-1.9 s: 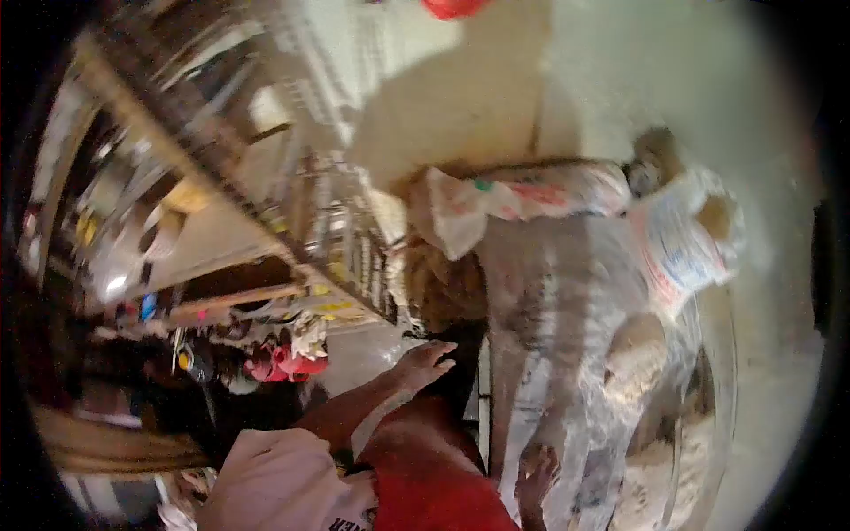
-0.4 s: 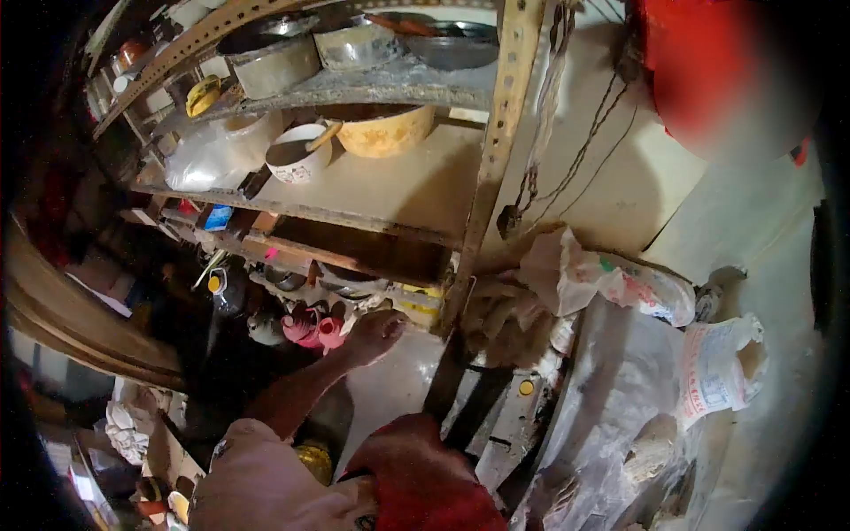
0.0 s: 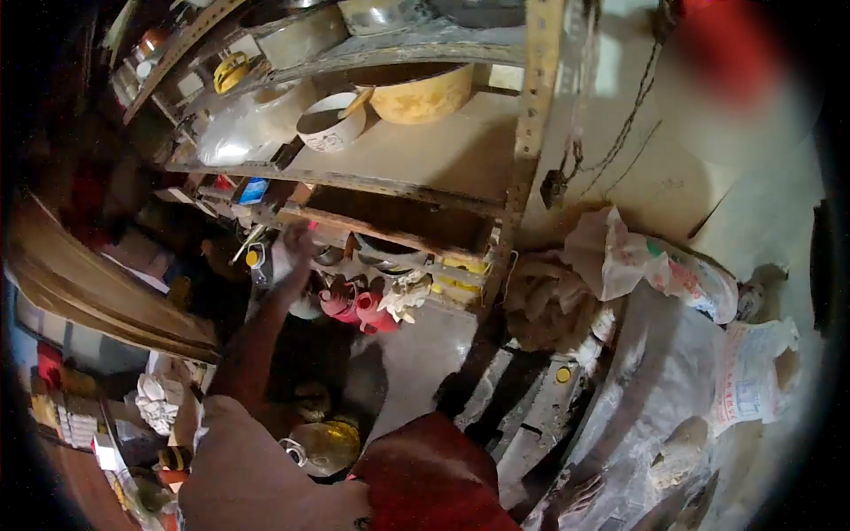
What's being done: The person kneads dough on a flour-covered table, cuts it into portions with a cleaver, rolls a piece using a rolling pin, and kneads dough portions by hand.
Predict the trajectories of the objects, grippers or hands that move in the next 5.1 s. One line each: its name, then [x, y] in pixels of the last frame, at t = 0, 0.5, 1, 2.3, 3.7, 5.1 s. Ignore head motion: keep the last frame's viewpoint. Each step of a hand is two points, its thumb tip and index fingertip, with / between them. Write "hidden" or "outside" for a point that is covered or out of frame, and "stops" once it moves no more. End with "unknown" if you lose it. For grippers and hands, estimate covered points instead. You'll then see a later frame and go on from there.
translucent plastic tub: [282, 109] [282, 109] [257, 119] [577, 485] [645, 426] [692, 346]
left hand: [308, 234]/[309, 223] [269, 122]/[260, 97] [249, 142]/[248, 136] [545, 500]/[556, 500] [632, 407]/[644, 412] [683, 340]/[693, 332]
right hand: [575, 478]/[602, 476] [532, 473]/[558, 472] [460, 437]/[481, 429] [549, 484]/[552, 477] [659, 473]/[655, 470] outside

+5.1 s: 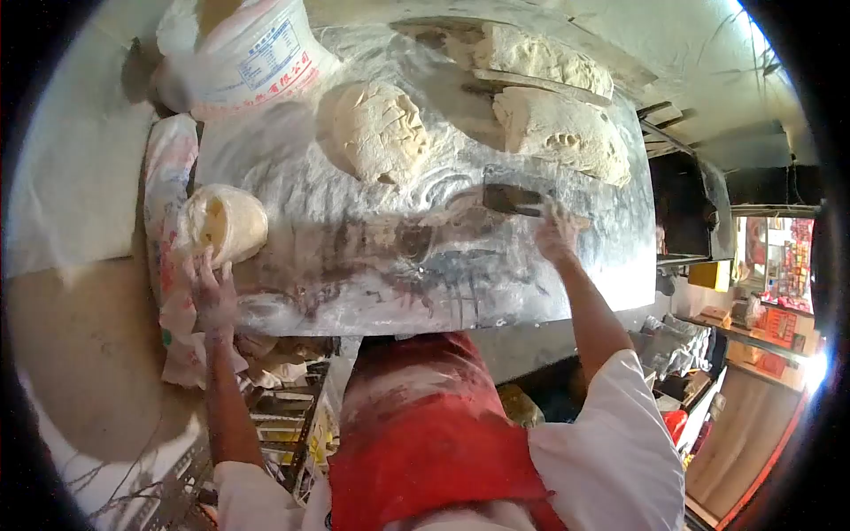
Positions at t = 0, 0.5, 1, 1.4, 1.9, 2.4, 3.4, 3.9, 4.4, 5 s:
cleaver with wooden handle: [518, 199] [554, 223] [580, 214] stops
small rounded lump of dough: [380, 133] [380, 133] [380, 133] [380, 133] [380, 133] [408, 125] [441, 217] [438, 189] stops
left hand: [223, 266]/[206, 253] [453, 253]/[439, 206] [443, 239]/[438, 190] [431, 241]/[426, 192] [414, 201]/[414, 158] [402, 123]/[397, 118] [433, 242]/[422, 205] [468, 230]/[465, 173] [447, 225]/[446, 182] [433, 238]/[419, 193]
right hand: [535, 224]/[545, 201] [583, 258]/[588, 252] [523, 254]/[537, 224] [522, 250]/[534, 223] [522, 252]/[535, 225] [524, 249]/[536, 223] [525, 251]/[537, 224] [425, 204]/[440, 165] [429, 196]/[439, 156] [470, 213]/[480, 173]

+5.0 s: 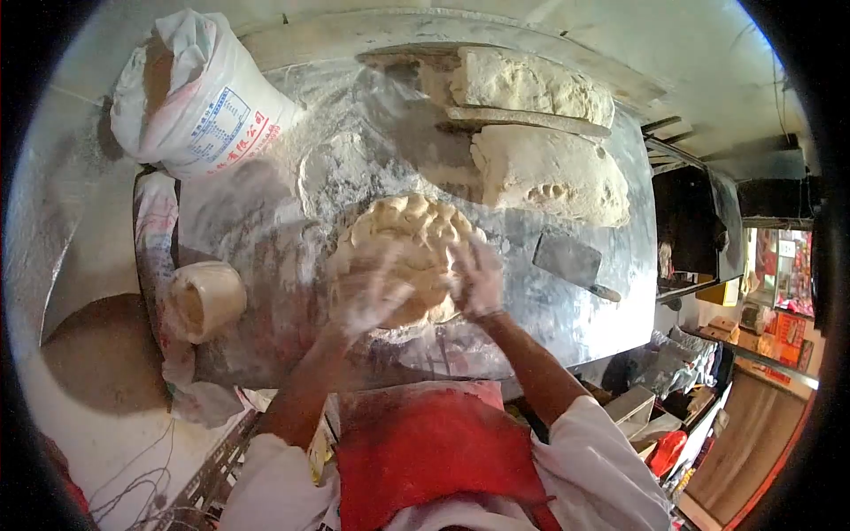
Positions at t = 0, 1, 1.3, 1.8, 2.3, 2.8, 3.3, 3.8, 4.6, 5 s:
small rounded lump of dough: [409, 260] [414, 258] [415, 237] [418, 260] [420, 253] [421, 265] [414, 260] [420, 235] [413, 245] [411, 227]
left hand: [406, 299]/[391, 253] [421, 236]/[408, 203] [417, 176]/[408, 147] [427, 294]/[421, 264] [415, 183]/[410, 160] [426, 263]/[418, 233] [428, 212]/[418, 197] [420, 204]/[415, 180] [422, 246]/[416, 217] [368, 179]/[343, 148]
right hand: [437, 284]/[448, 241] [400, 212]/[418, 187] [403, 182]/[410, 161] [421, 317]/[430, 271] [411, 227]/[427, 178] [420, 282]/[424, 236] [424, 283]/[433, 237] [423, 249]/[423, 202] [423, 275]/[428, 232] [434, 255]/[458, 199]

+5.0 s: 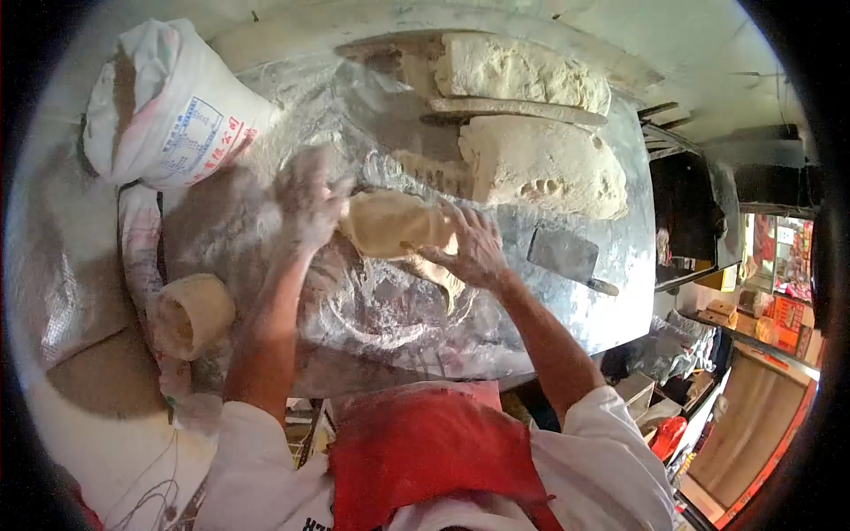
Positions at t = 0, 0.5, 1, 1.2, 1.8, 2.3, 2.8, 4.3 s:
small rounded lump of dough: [397, 231] [407, 255] [409, 230] [412, 237] [414, 222] [434, 262] [406, 186] [404, 276]
left hand: [349, 182]/[322, 149] [431, 287]/[430, 259] [414, 176]/[409, 143] [417, 179]/[415, 169] [427, 193]/[415, 158] [425, 280]/[415, 260] [408, 144]/[396, 114] [395, 290]/[390, 265]
right hand: [421, 260]/[446, 199] [459, 276]/[469, 264] [402, 176]/[415, 151] [428, 205]/[437, 185] [415, 229]/[420, 159] [424, 316]/[432, 275] [405, 153]/[407, 111] [410, 304]/[413, 264]

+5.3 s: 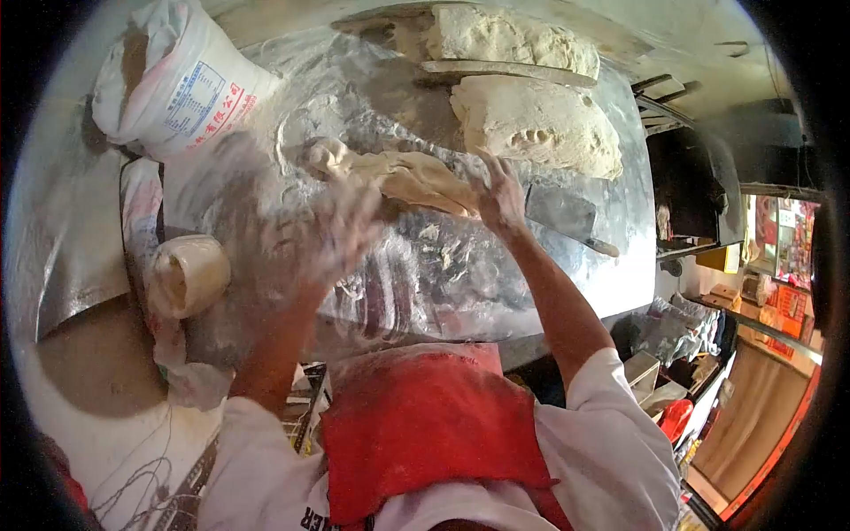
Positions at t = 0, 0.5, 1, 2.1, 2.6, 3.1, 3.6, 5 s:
small rounded lump of dough: [402, 179] [383, 194] [388, 218] [367, 217] [340, 167] [374, 169] [367, 166] [370, 145]
left hand: [356, 212]/[371, 191] [325, 183]/[311, 162] [403, 262]/[403, 232] [344, 219]/[338, 200] [306, 143]/[297, 127] [387, 177]/[377, 151] [377, 127]/[367, 114] [386, 127]/[375, 112]
right hand: [465, 179]/[477, 152] [426, 232]/[443, 218] [418, 200]/[425, 196] [371, 211]/[393, 180] [319, 132]/[327, 107] [377, 198]/[376, 146] [374, 181]/[383, 121] [384, 160]/[387, 121]

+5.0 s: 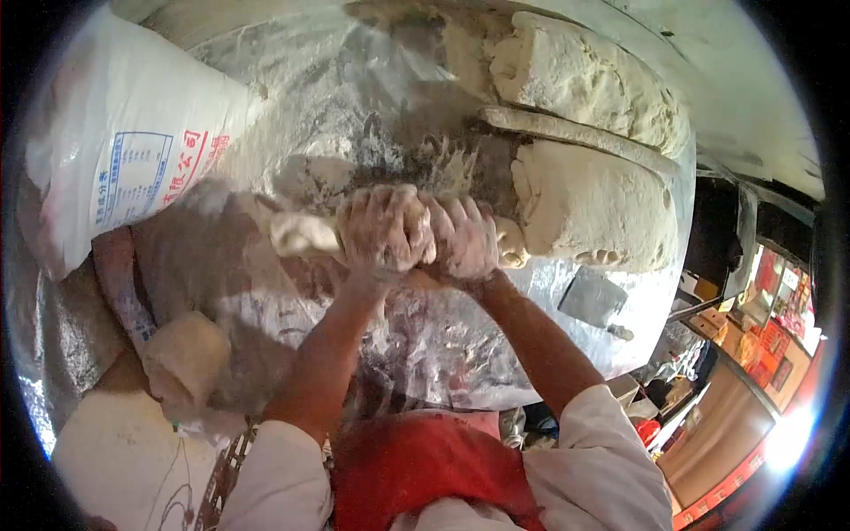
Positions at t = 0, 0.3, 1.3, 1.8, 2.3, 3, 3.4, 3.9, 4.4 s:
small rounded lump of dough: [400, 236] [399, 243] [415, 287] [434, 298] [436, 216] [431, 239] [422, 181] [426, 340] [428, 357]
left hand: [425, 216]/[410, 187] [375, 212]/[361, 168] [436, 235]/[431, 198] [449, 328]/[440, 294] [457, 157]/[448, 124] [421, 270]/[421, 236] [425, 153]/[412, 122] [398, 349]/[403, 336] [412, 393]/[418, 374]
right hand: [416, 253]/[425, 194] [433, 257]/[453, 190] [419, 221]/[448, 182] [441, 355]/[447, 322] [453, 169]/[456, 117] [424, 290]/[433, 249] [411, 190]/[430, 132] [439, 361]/[444, 329] [458, 402]/[452, 389]

